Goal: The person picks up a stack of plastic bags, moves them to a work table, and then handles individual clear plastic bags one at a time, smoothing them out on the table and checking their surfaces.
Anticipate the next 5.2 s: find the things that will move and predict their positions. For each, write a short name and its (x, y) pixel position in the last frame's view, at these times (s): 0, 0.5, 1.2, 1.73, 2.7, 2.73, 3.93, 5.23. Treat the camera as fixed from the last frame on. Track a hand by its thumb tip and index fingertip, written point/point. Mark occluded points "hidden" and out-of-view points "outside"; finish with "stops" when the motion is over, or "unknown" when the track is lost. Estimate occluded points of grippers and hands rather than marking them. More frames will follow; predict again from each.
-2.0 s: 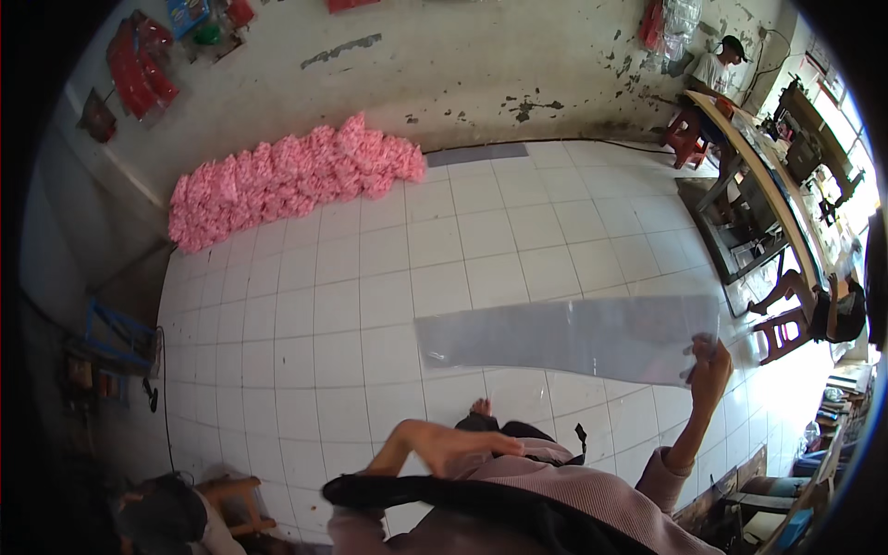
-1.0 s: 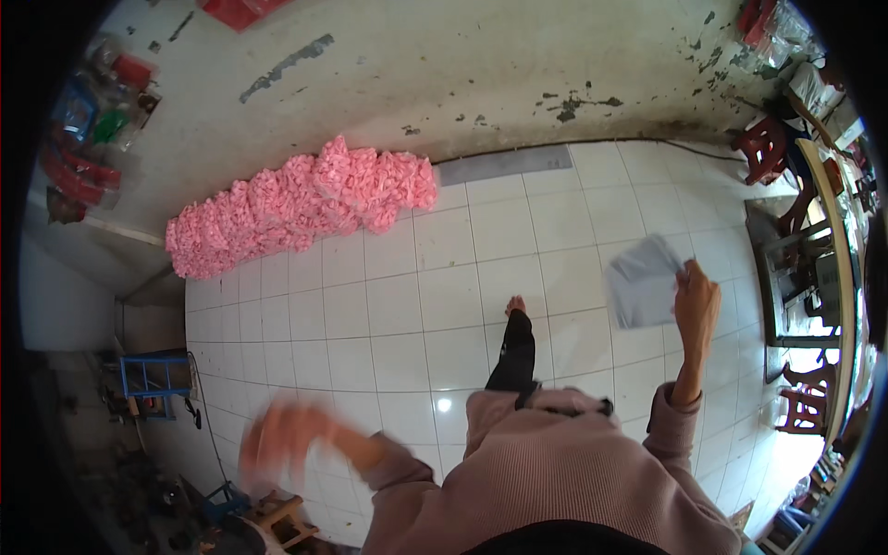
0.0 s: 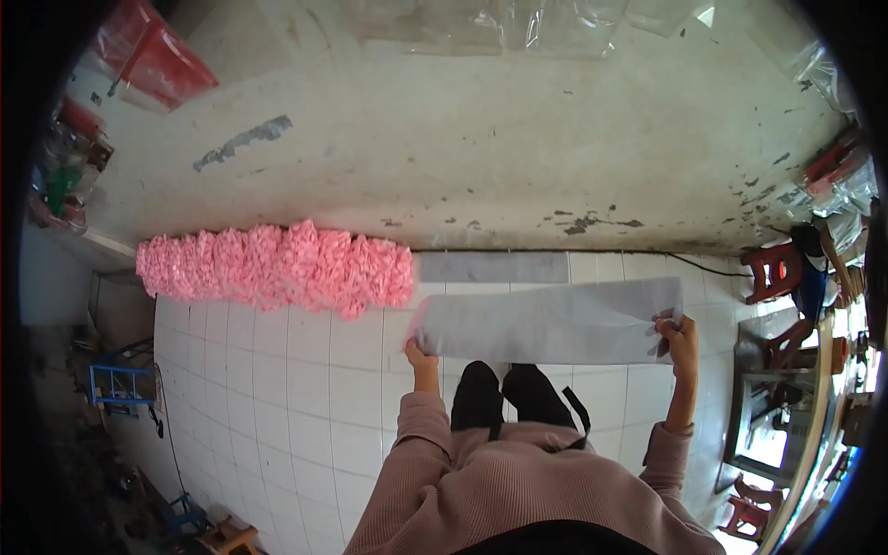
long stack of translucent plastic sheets: (552, 323) (509, 266) (492, 268) (491, 267) (472, 276) (472, 276) hidden hidden
left hand: (412, 333)/(415, 323) (430, 275)/(414, 273) (422, 280)/(420, 280) (416, 279)/(414, 281) (478, 437)/(485, 435) (478, 438)/(486, 435) outside/(556, 549) outside
right hand: (659, 318)/(656, 317) (594, 261)/(594, 262) (573, 275)/(573, 269) (574, 274)/(578, 271) (556, 334)/(557, 334) (550, 341)/(551, 341) (449, 517)/(453, 509) outside

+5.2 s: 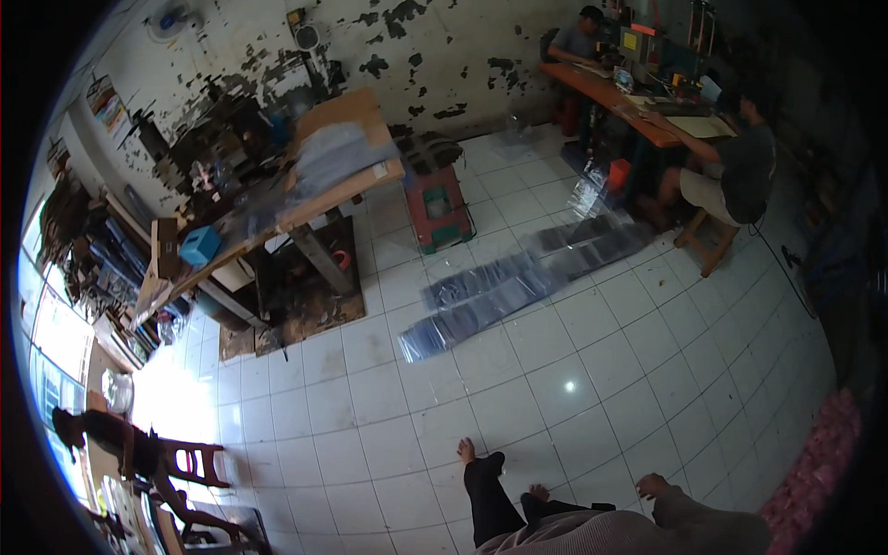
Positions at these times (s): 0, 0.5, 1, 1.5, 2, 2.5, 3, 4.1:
left hand: (444, 512)/(435, 511) (390, 368)/(389, 362) (365, 212)/(351, 193) (356, 207)/(337, 192) (351, 203)/(342, 188) (350, 202)/(345, 185) (353, 198)/(346, 183) (348, 198)/(336, 189)
right hand: (637, 482)/(636, 484) (561, 417)/(559, 421) (593, 341)/(593, 339) (595, 249)/(588, 256) (546, 156)/(545, 156) (560, 150)/(558, 152) (509, 165)/(511, 161) (478, 248)/(476, 245)

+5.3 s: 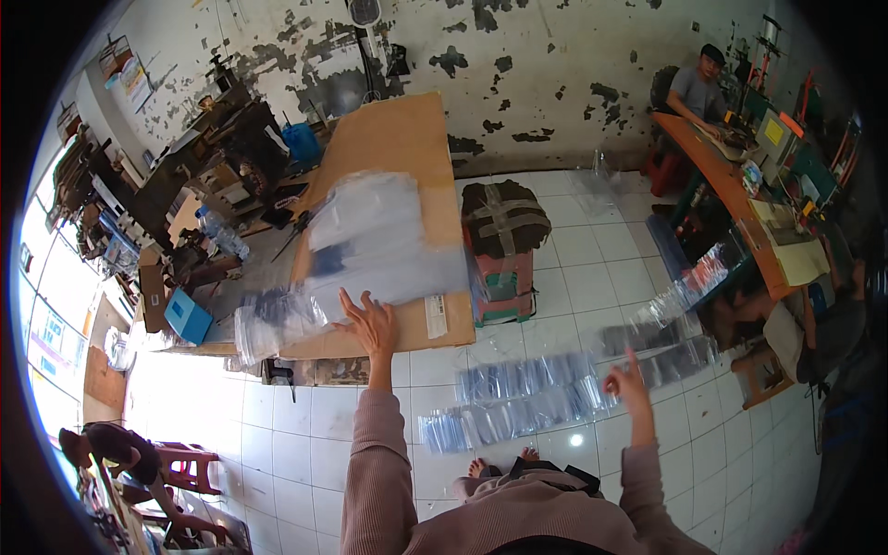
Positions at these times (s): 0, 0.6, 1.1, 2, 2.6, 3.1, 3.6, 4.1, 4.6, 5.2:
thick stack of clear plastic bags: (368, 247) (368, 247) (368, 247) (368, 247) (365, 262) (374, 245) (354, 316) (344, 412) (459, 521) (609, 475)
left hand: (380, 303)/(366, 293) (394, 342)/(375, 331) (355, 402)/(344, 395) (346, 399)/(352, 396) (318, 289)/(317, 280) (331, 290)/(325, 286) (311, 370)/(314, 353) (318, 380)/(335, 374) (418, 485)/(430, 475) (539, 456)/(543, 450)
right hand: (613, 362)/(626, 345) (562, 407)/(571, 389) (473, 404)/(467, 393) (402, 280)/(414, 292) (393, 306)/(400, 305) (390, 283)/(392, 283) (384, 372)/(389, 371) (366, 479)/(379, 476) outside (627, 525)/(631, 519)

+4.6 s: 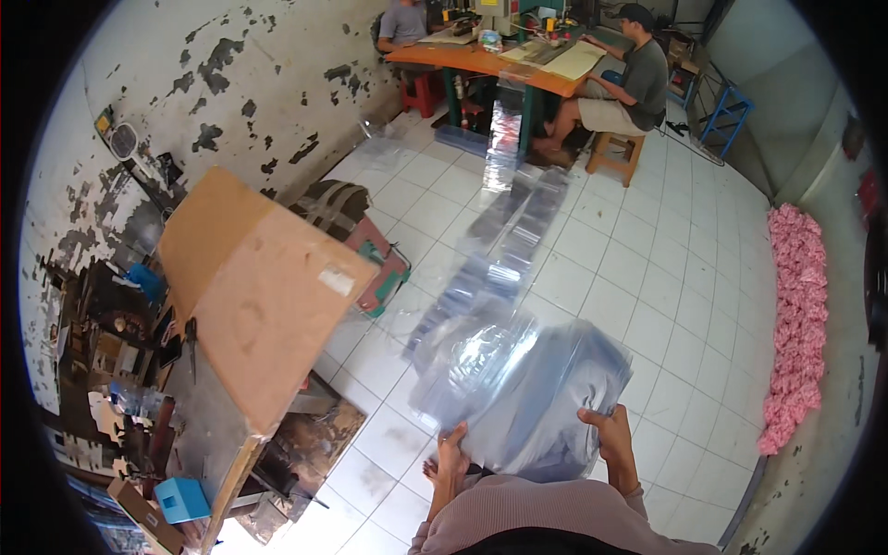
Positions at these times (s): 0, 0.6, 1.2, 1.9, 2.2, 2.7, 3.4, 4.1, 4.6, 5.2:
thick stack of clear plastic bags: (516, 391) (565, 257) (532, 165) (428, 108) (389, 64) (389, 39) (379, 9) (379, 9) hidden hidden
left hand: (463, 419)/(462, 408) (512, 307)/(510, 304) (498, 223)/(499, 224) (409, 148)/(403, 148) (369, 83)/(365, 85) (367, 46)/(365, 47) (362, 77)/(370, 79) (334, 136)/(337, 139) (349, 152)/(351, 155) (369, 149)/(361, 152)
right hand: (583, 409)/(583, 403) (622, 274)/(620, 271) (579, 170)/(576, 170) (459, 103)/(462, 105) (422, 55)/(426, 55) (410, 22)/(416, 22) (414, 37)/(424, 36) (372, 73)/(374, 77) (402, 125)/(410, 127) (411, 152)/(411, 157)

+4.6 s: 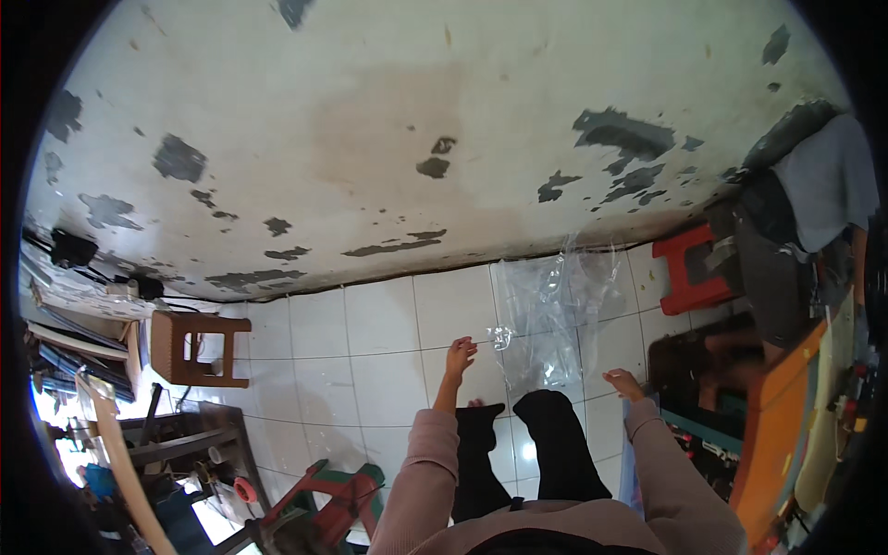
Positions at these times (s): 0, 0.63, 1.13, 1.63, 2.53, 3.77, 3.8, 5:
loose bunch of clear plastic bags: (555, 319) (552, 310) (562, 307) (557, 312) (551, 315) (559, 295) (571, 294) (568, 292)
left hand: (469, 337)/(469, 335) (532, 287)/(517, 271) (580, 270)/(579, 267) (530, 337)/(531, 333) (519, 370)/(503, 366) (519, 271)/(503, 259) (521, 275)/(503, 264) (519, 305)/(515, 297)
right hand: (601, 372)/(609, 370) (576, 363)/(571, 359) (630, 385)/(637, 375) (634, 371)/(641, 362) (556, 356)/(553, 357) (566, 325)/(567, 324) (572, 325)/(574, 326) (587, 311)/(579, 314)

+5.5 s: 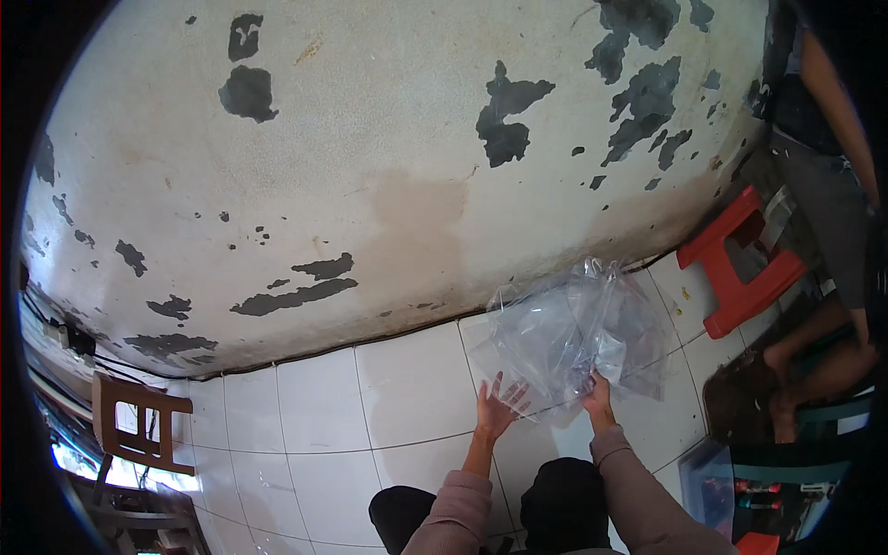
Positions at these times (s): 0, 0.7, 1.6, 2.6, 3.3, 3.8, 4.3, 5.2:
left hand: (486, 381)/(500, 373) (420, 401)/(467, 355) unknown
right hand: (591, 363)/(586, 363) (610, 395)/(611, 381) unknown

